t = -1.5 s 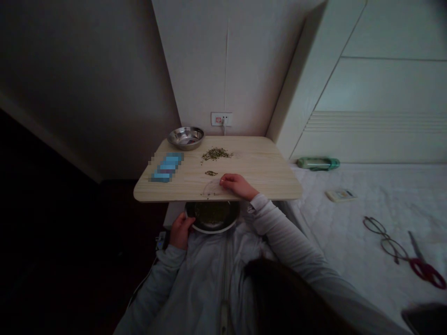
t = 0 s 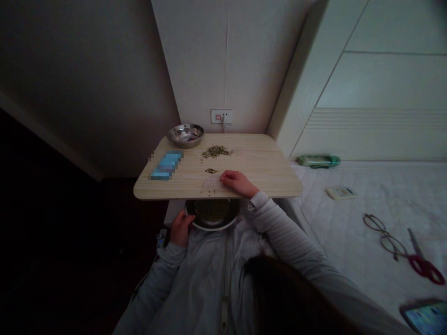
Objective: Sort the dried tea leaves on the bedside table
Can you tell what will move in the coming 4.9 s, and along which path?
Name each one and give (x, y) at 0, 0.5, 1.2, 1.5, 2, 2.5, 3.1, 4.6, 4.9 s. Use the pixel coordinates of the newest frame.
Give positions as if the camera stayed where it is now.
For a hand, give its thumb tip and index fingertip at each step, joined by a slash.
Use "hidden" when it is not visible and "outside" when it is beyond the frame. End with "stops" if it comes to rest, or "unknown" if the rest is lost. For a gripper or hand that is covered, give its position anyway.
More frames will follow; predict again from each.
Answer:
clear plastic scraper: (212, 184) (210, 185) (210, 187) (210, 187) (210, 188) (210, 189) (217, 173) (214, 188) (217, 170)
right hand: (222, 180)/(222, 183) (221, 181)/(219, 183) (220, 182)/(218, 185) (220, 183)/(218, 185) (219, 185)/(218, 186) (220, 186)/(218, 187) (228, 170)/(226, 172) (223, 182)/(221, 182) (226, 166)/(224, 167)

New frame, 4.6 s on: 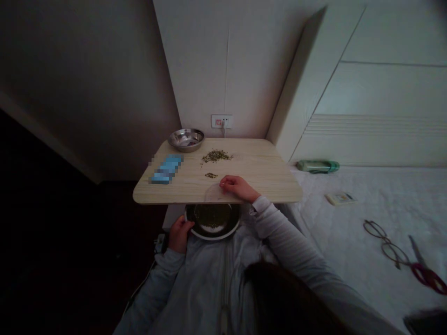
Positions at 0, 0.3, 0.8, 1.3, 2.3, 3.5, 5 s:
clear plastic scraper: (214, 193) (217, 175) (207, 169) (210, 166) (218, 167) (217, 169) (219, 174)
right hand: (223, 186)/(221, 187) (226, 171)/(225, 171) (214, 171)/(214, 171) (218, 168)/(220, 169) (227, 167)/(226, 169) (227, 169)/(225, 170) (228, 171)/(227, 172)

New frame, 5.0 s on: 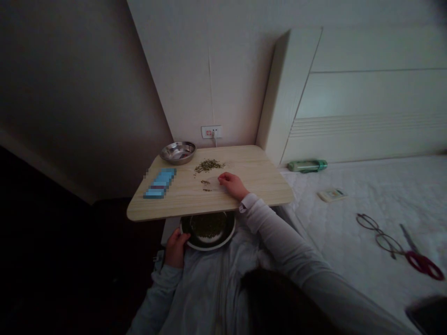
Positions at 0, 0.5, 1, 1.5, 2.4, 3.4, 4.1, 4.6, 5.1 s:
clear plastic scraper: (212, 183) (210, 186) (210, 187) (210, 189) (210, 192) (209, 194) (209, 195) (209, 201) (207, 206)
right hand: (220, 180)/(219, 181) (220, 182)/(219, 183) (219, 182)/(218, 184) (219, 184)/(218, 185) (218, 186)/(218, 187) (219, 190)/(217, 191) (219, 190)/(217, 191) (218, 195)/(217, 196) (216, 200)/(214, 200)

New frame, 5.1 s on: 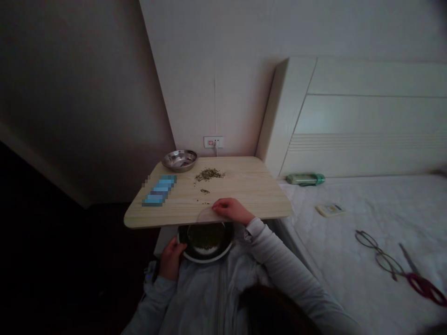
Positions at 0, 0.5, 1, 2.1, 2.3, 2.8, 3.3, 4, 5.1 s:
clear plastic scraper: (207, 215) (209, 186) (204, 196) (212, 192) stops
right hand: (216, 209)/(214, 209) (218, 186)/(216, 183) (214, 193)/(210, 190) (221, 189)/(218, 188) stops

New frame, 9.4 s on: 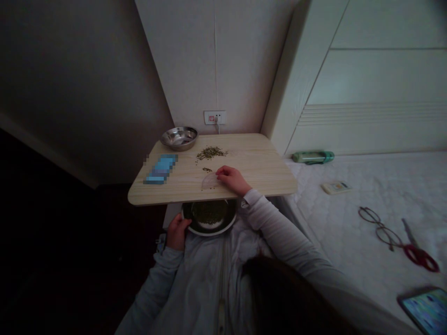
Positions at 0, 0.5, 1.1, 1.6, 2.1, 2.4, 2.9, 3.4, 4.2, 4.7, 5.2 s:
clear plastic scraper: (210, 181) (213, 180) (211, 179) (212, 177) (216, 178) (216, 178) (216, 180) (214, 182) (214, 187) (213, 192) (210, 185)
right hand: (219, 177)/(217, 175) (221, 174)/(219, 174) (221, 175)/(218, 173) (222, 173)/(220, 171) (224, 172)/(222, 172) (224, 171)/(223, 172) (223, 172)/(222, 174) (222, 175)/(221, 176) (224, 183)/(223, 182) (223, 188)/(221, 187) (221, 181)/(218, 179)

